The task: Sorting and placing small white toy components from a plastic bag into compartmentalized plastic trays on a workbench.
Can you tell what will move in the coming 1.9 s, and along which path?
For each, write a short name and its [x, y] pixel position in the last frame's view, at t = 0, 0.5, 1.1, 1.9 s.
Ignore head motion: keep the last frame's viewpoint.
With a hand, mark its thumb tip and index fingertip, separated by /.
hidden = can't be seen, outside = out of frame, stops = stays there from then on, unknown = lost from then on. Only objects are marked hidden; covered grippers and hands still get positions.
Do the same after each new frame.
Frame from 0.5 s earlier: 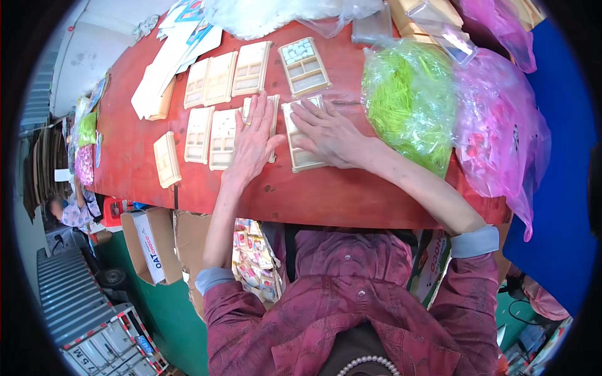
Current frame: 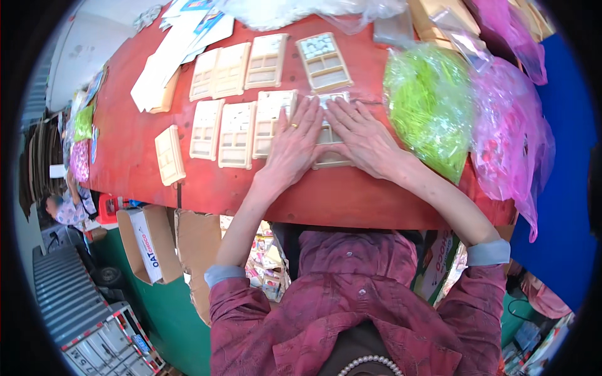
left hand: [325, 146]/[319, 108] [278, 134]/[252, 101] [237, 126]/[210, 105] [235, 64]/[218, 47]

